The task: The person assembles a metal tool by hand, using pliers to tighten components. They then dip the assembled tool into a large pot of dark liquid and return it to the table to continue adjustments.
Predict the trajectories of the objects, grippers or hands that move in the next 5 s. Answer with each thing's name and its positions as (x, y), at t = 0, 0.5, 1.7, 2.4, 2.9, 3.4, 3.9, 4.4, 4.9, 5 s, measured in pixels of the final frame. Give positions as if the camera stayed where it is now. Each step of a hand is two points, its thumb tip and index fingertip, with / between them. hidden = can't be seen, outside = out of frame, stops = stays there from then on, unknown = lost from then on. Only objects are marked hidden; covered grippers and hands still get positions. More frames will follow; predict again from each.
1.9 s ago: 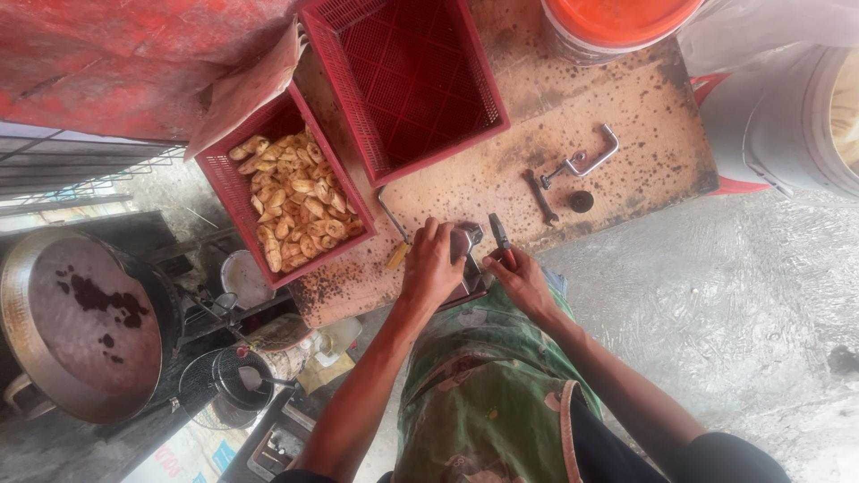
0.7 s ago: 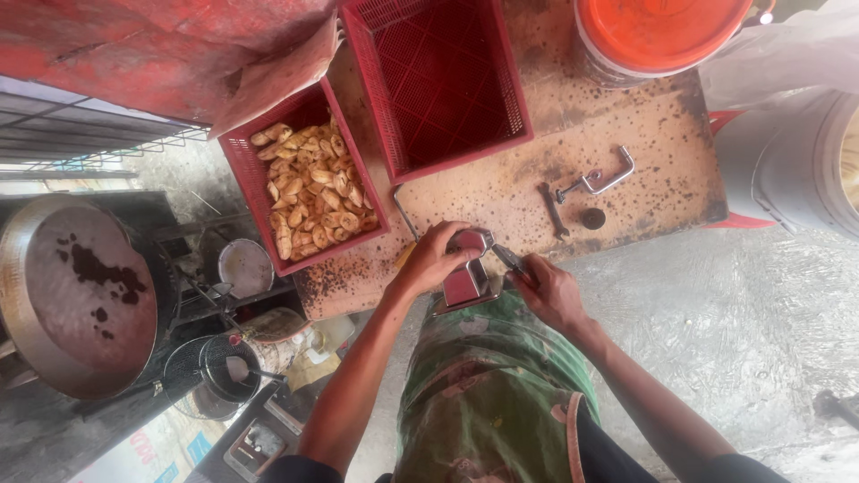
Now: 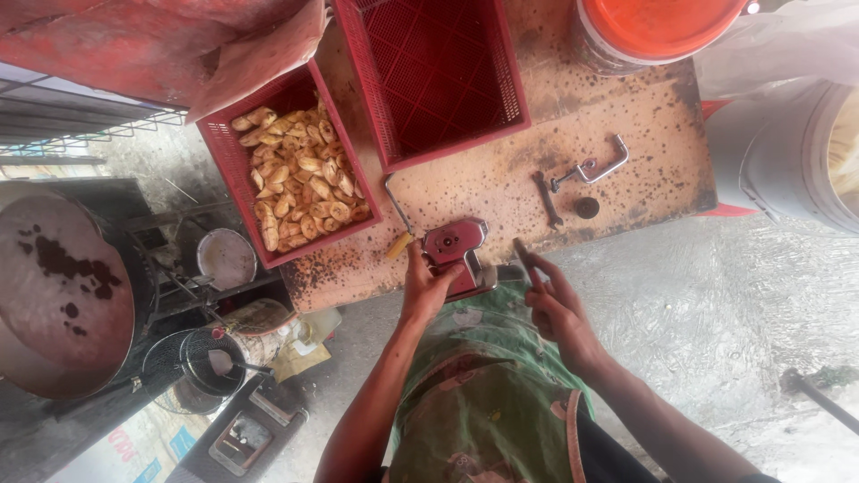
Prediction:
red and chrome pasta machine: (456, 255) (457, 256) (457, 264) (460, 230) (463, 229) (466, 233) stops
red-handled pliers: (532, 271) (483, 288) (498, 260) (495, 204) (479, 209) stops
left hand: (461, 265)/(430, 236) (460, 265)/(432, 238) (473, 281)/(417, 241) (464, 262)/(434, 238) (472, 259)/(443, 240) (478, 256)/(445, 237) (481, 259)/(443, 236) (489, 262)/(446, 235) (463, 262)/(445, 252) (462, 258)/(450, 251)
right hand: (532, 301)/(527, 259) (486, 323)/(483, 280) (499, 284)/(489, 264) (477, 244)/(500, 208) (480, 238)/(486, 204) (484, 239)/(489, 204) stops

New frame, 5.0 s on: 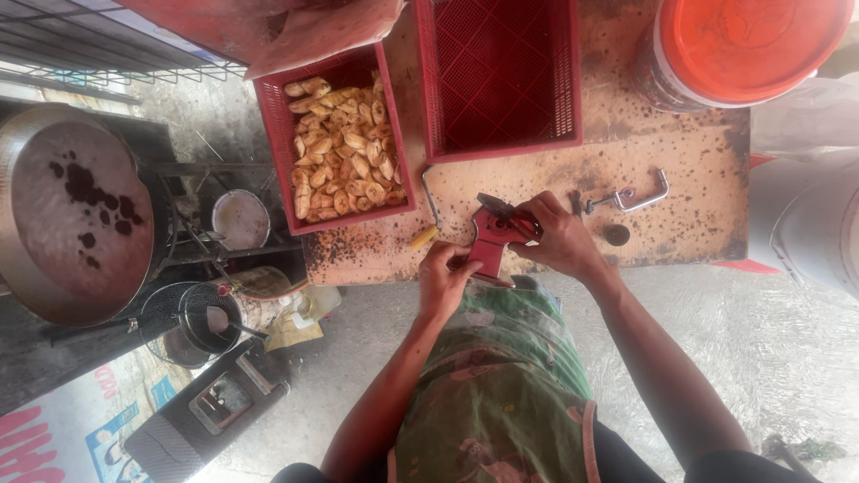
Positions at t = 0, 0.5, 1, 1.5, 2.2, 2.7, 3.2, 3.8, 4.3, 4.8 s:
red and chrome pasta machine: (493, 240) (491, 238) (491, 234) (487, 235) (489, 233) (488, 235) (483, 240) (470, 245) (477, 246) (481, 248)
red-handled pliers: (513, 216) (509, 217) (546, 219) (534, 286) (552, 261) (550, 265) (530, 235) (501, 225) (510, 221) (535, 251)
left hand: (482, 261)/(471, 253) (502, 261)/(471, 233) (499, 256)/(468, 235) (493, 256)/(467, 236) (498, 250)/(468, 231) (498, 252)/(451, 209) (480, 246)/(475, 195) (474, 246)/(484, 210) (484, 249)/(499, 211) (483, 255)/(497, 213)
right hand: (512, 244)/(519, 213) (507, 248)/(513, 212) (535, 239)/(551, 224) (538, 299)/(528, 284) (552, 271)/(549, 242) (552, 281)/(554, 275) (497, 253)/(508, 234) (479, 249)/(493, 239) (490, 244)/(494, 233) (528, 270)/(547, 237)

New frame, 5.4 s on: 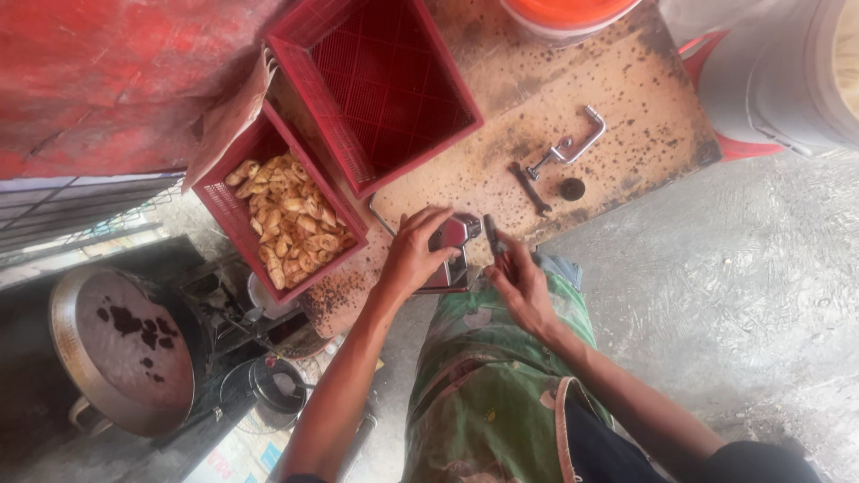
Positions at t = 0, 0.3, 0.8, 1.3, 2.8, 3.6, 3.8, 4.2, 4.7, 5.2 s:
red and chrome pasta machine: (451, 251) (440, 250) (435, 249) (437, 252) (453, 245) (463, 242) (472, 238) (480, 238) (487, 240) (488, 242)
red-handled pliers: (497, 244) (493, 276) (470, 217) (470, 218) (631, 179) (627, 159) stops
dark round knob: (572, 189) (572, 189) (572, 189) (572, 189) (572, 189) (582, 187) (565, 191) (442, 236) (448, 232) (442, 236)
left hand: (459, 256)/(454, 210) (449, 271)/(393, 230) (452, 270)/(416, 256) (450, 276)/(426, 248) (458, 250)/(438, 216) (461, 247)/(446, 216) (467, 246)/(448, 220) (459, 237)/(451, 219) (462, 234)/(463, 219) (450, 199)/(492, 201)
right hand: (490, 271)/(500, 232) (490, 301)/(495, 264) (450, 241)/(465, 215) (453, 243)/(463, 219) (614, 181)/(647, 158) (577, 192)/(588, 164) (564, 197)/(576, 169) (467, 242)/(456, 211) (473, 239)/(466, 207) (469, 251)/(466, 203)

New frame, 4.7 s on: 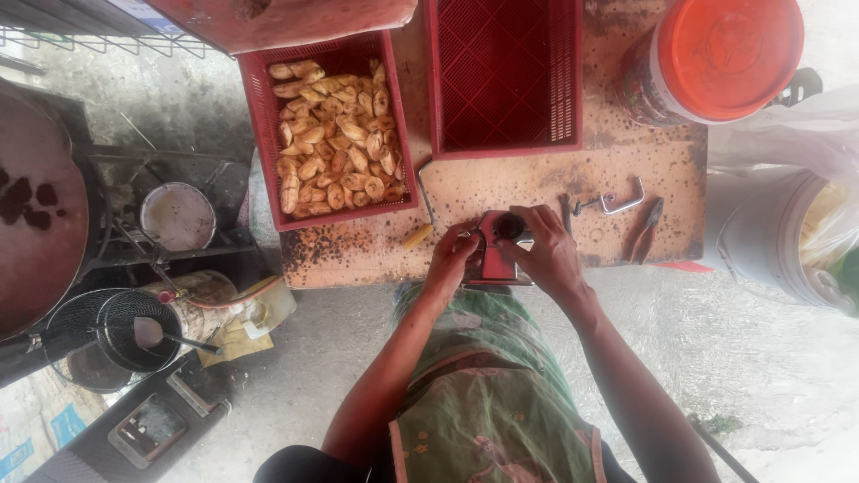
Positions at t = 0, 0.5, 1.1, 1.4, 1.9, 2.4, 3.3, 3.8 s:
dark round knob: (509, 227) (508, 228) (512, 251) (544, 272) (556, 294) (543, 296) stops
left hand: (474, 237)/(477, 225) (479, 201)/(517, 219) (483, 241)/(504, 237) (519, 259)/(529, 243) (527, 279)/(544, 264) (513, 273)/(524, 258) (520, 274)/(531, 260) (522, 276)/(541, 265)
right hand: (504, 244)/(514, 212) (501, 253)/(521, 209) (495, 280)/(524, 235) (534, 296)/(560, 261) (538, 315)/(569, 282) (536, 318)/(554, 288) (541, 316)/(556, 292) (539, 324)/(563, 289)

